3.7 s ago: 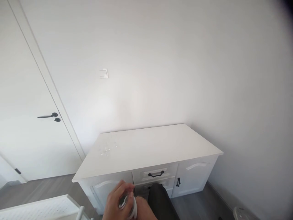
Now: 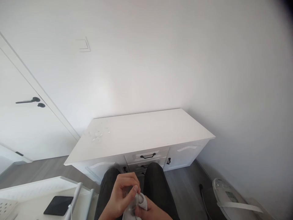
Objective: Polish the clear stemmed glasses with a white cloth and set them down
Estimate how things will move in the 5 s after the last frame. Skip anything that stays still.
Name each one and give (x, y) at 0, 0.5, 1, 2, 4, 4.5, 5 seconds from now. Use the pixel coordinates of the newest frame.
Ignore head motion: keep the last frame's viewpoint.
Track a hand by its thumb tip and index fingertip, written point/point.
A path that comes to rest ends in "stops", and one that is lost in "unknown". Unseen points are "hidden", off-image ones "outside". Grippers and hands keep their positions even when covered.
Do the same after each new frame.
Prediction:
white cloth: (137, 205) (133, 194) (152, 134) hidden (149, 205) (153, 198) (142, 189)
clear stemmed glass: (130, 196) (146, 148) (152, 129) (148, 122) stops
clear stemmed glass: (97, 135) (97, 135) (97, 135) (95, 138) (141, 211) (147, 202) (137, 194)
left hand: (140, 186)/(140, 199) (134, 184)/(137, 186) (108, 178)/(111, 181) (99, 139)/(97, 140) (141, 208)/outside (146, 205)/(137, 216) (135, 201)/(135, 204)
right hand: (135, 209)/(130, 205) (131, 196)/(130, 200) (150, 130)/(152, 132) unknown

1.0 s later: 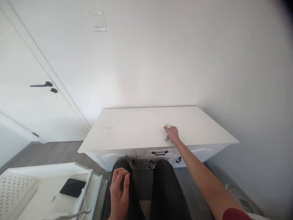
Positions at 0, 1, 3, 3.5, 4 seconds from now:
white cloth: (167, 131) hidden (174, 212) (176, 204) (164, 192)
clear stemmed glass: (167, 125) (162, 118) stops
clear stemmed glass: (109, 125) (108, 129) outside (172, 209) (159, 198)
left hand: (126, 175)/(130, 178) (112, 130)/(109, 130) (168, 217)/outside (168, 209)/(157, 218) (155, 202)/(153, 204)

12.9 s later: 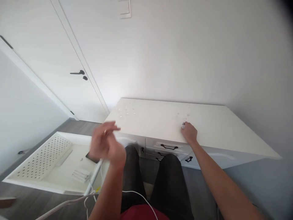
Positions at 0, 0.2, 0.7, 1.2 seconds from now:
white cloth: (183, 126) (183, 126) (183, 126) (178, 132)
clear stemmed glass: (120, 114) (120, 114) (120, 110) (142, 141)
left hand: (117, 126)/(111, 122) (117, 117)/(115, 116) (123, 110)/(120, 110) (153, 141)/(150, 145)
right hand: (183, 126)/(184, 125) (183, 126)/(184, 126) (183, 126)/(184, 125) (176, 133)/(177, 130)

